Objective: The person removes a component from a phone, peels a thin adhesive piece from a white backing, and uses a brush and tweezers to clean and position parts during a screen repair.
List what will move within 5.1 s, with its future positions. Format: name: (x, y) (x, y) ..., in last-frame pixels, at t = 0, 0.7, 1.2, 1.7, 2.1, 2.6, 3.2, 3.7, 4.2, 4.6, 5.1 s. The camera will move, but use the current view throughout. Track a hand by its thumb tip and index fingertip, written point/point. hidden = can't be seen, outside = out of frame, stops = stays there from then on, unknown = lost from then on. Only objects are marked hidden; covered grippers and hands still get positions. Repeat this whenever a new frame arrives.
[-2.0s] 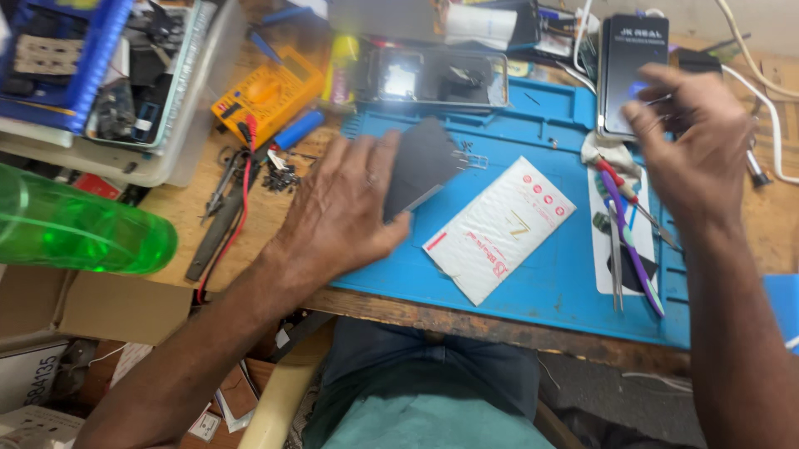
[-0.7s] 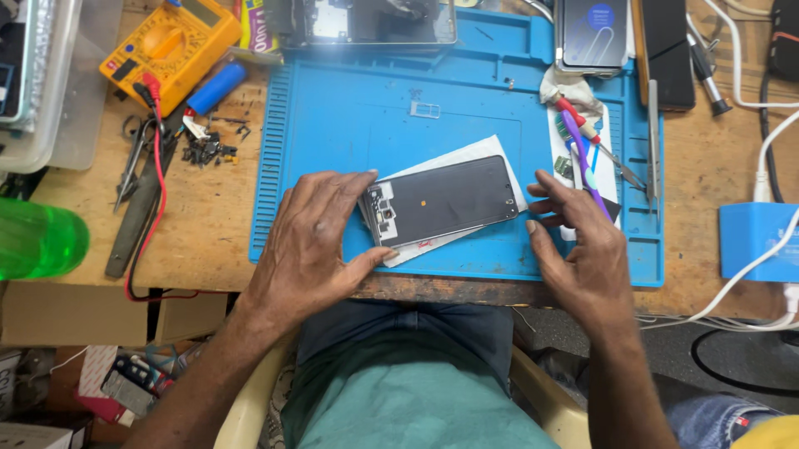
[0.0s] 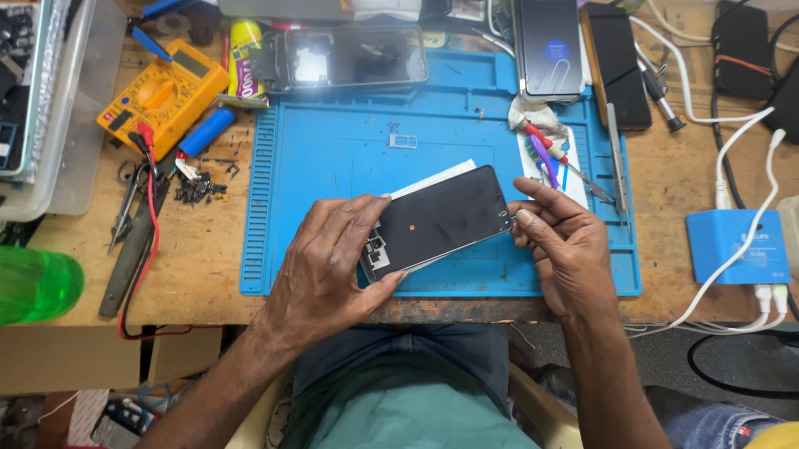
phone display panel, black front and grey back: outside outside outside outside outside outside (371, 123) (422, 141) (373, 168) (340, 192) (339, 200)
left hand: (398, 278)/(382, 197) (398, 282)/(381, 201) (401, 283)/(383, 201) (404, 286)/(380, 204) (253, 120)/(258, 96) (193, 12)/outside (312, 125)/outside (377, 84)/(394, 59) (376, 68)/(393, 84) (392, 122)/(388, 132) (396, 140)/(391, 146)
right hand: (519, 218)/(520, 183) (510, 217)/(517, 179) (506, 216)/(513, 178) (506, 217)/(515, 173) (524, 205)/(529, 165) (497, 210)/(498, 170) (458, 103)/(450, 40) (456, 132)/(448, 124) (442, 149)/(420, 142) (427, 151)/(420, 154) (419, 163)/(417, 169)

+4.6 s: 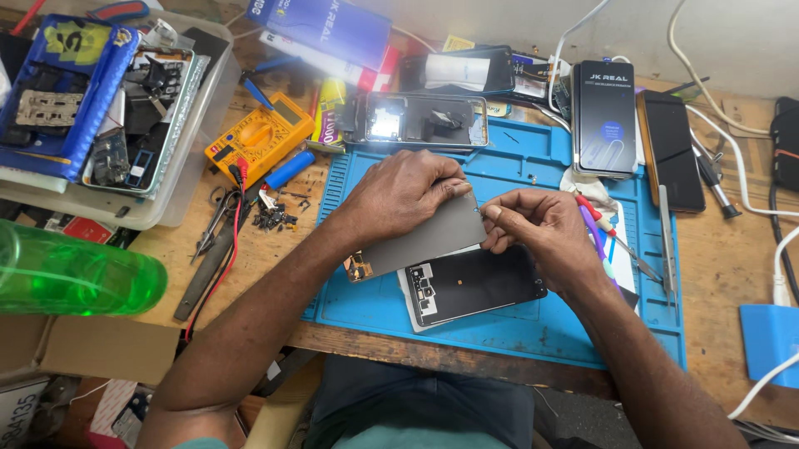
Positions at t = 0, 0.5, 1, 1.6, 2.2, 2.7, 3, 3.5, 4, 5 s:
phone display panel, black front and grey back: (415, 237) (412, 243) (413, 244) (411, 245) (439, 247) (454, 205) (446, 208) (432, 220) (416, 220) (413, 226)
small scalpel blade: hidden hidden hidden hidden hidden hidden (660, 277) (649, 250) (496, 186) (479, 192)
left hand: (467, 186)/(461, 192) (468, 201)/(460, 204) (471, 206)/(459, 211) (470, 206)/(458, 212) (467, 216)/(496, 182) (461, 175)/(474, 160) (462, 170)/(471, 158) (467, 179)/(474, 167) (460, 190)/(466, 191) (466, 205)/(460, 204)
right hand: (491, 212)/(484, 214) (482, 221)/(479, 226) (482, 218)/(480, 224) (479, 216)/(479, 225) (512, 218)/(506, 209) (659, 273)/(651, 256) (656, 284)/(660, 270) (656, 261)/(663, 254) (504, 206)/(502, 191) (490, 209)/(485, 190)

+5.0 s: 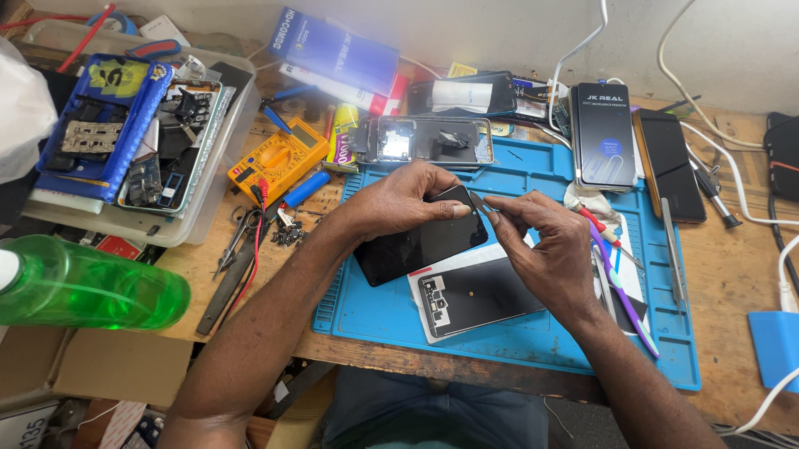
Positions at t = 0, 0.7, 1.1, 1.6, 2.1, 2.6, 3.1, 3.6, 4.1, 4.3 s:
small scalpel blade: (481, 205) (481, 206) (492, 196) (486, 224) (482, 226) (483, 228) (489, 205) (489, 206) stops
left hand: (469, 217)/(464, 217) (468, 216)/(464, 219) (468, 218)/(465, 218) (469, 223)/(462, 212) (469, 230)/(461, 216) (470, 227)/(461, 214) (468, 201)/(468, 197) (469, 204)/(471, 201) stops
right hand: (493, 219)/(487, 202) (490, 221)/(486, 202) (502, 212)/(496, 194) (486, 217)/(479, 218) (482, 220)/(480, 225) (487, 228)/(483, 229) (507, 216)/(502, 202) (502, 222)/(499, 213) stops

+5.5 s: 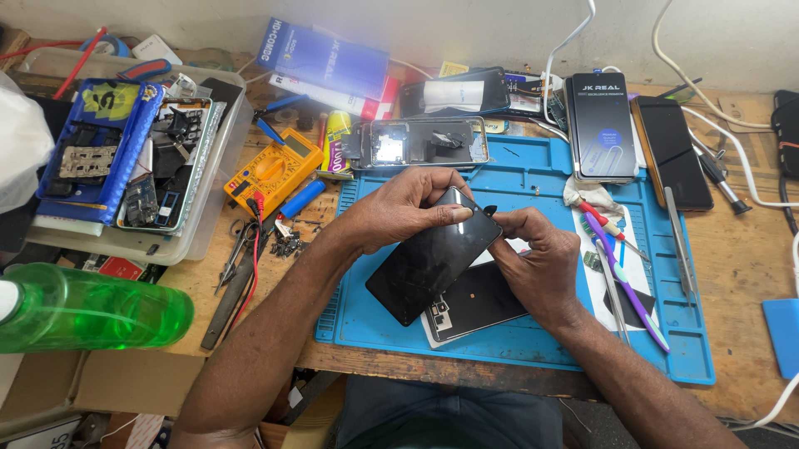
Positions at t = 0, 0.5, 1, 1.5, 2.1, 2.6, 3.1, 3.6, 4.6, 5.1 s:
phone display panel, black front and grey back: (433, 256) (433, 257) (432, 254) (430, 253) (428, 252) (418, 247) (414, 243) stops
small scalpel blade: (489, 211) (487, 215) (488, 214) (489, 220) (486, 220) (506, 197) (476, 206) stops
left hand: (468, 216)/(473, 210) (469, 220)/(472, 215) (468, 221)/(473, 216) (468, 220)/(474, 216) (469, 224)/(472, 219) (460, 218)/(456, 209) (462, 222)/(458, 214) (459, 229)/(467, 211) stops
right hand: (485, 231)/(491, 225) (484, 234)/(489, 228) (484, 233)/(489, 230) (492, 230)/(493, 227) (491, 232)/(491, 222) (507, 219)/(513, 194) (480, 228)/(474, 224) (477, 236)/(473, 239) (477, 239)/(473, 244) (478, 237)/(474, 237)

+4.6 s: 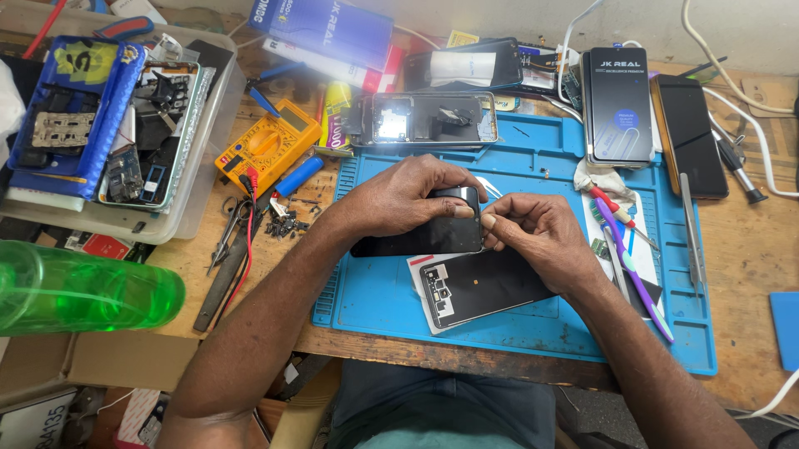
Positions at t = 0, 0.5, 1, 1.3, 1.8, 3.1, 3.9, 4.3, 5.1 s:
phone display panel, black front and grey back: (417, 227) (417, 228) (417, 229) (417, 229) (420, 229) (418, 228) (419, 229) (419, 229) (399, 219)
left hand: (469, 219)/(485, 192) (468, 216)/(479, 192) (469, 218)/(480, 195) (471, 219)/(484, 197) (473, 218)/(487, 192) (469, 215)/(483, 189) (471, 214)/(484, 192) (471, 214)/(488, 192) (451, 207)/(462, 180)
right hand: (486, 222)/(481, 227) (487, 221)/(482, 220) (486, 217)/(481, 219) (487, 217)/(482, 216) (490, 212)/(486, 218) (489, 220)/(483, 223) (490, 214)/(484, 224) (494, 213)/(484, 218) (516, 196)/(505, 207)

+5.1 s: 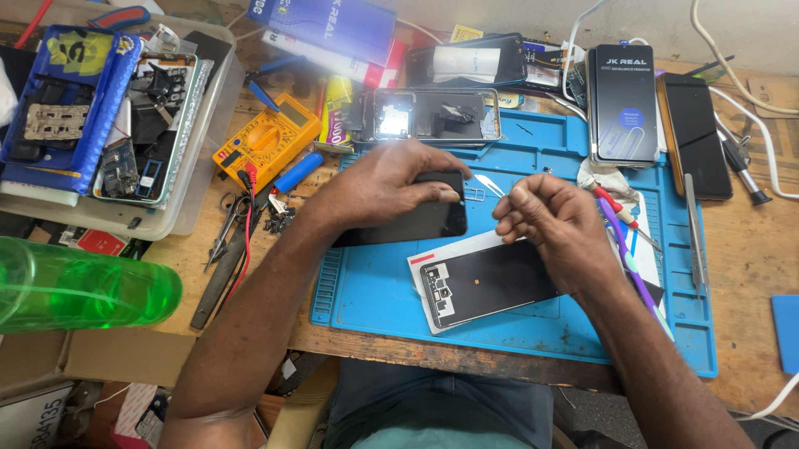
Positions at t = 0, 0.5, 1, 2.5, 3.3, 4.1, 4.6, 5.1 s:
black phone chassis with silver end: (489, 283) (489, 283) (489, 283) (489, 283) (505, 271) stops
phone display panel, black front and grey back: (399, 213) (361, 192) (371, 198) stops
left hand: (453, 202)/(465, 174) (425, 183)/(419, 164) (491, 186)/(480, 184) (493, 185)/(489, 184) (518, 309)/(532, 251) (525, 316)/(530, 242) (524, 313)/(542, 245) (525, 310)/(541, 248)
right hand: (519, 192)/(508, 202) (514, 192)/(510, 196) (497, 201)/(503, 196) (526, 193)/(523, 195) (562, 267)/(567, 265) (556, 268)/(563, 272) (554, 268)/(561, 269) (564, 293)/(572, 267)

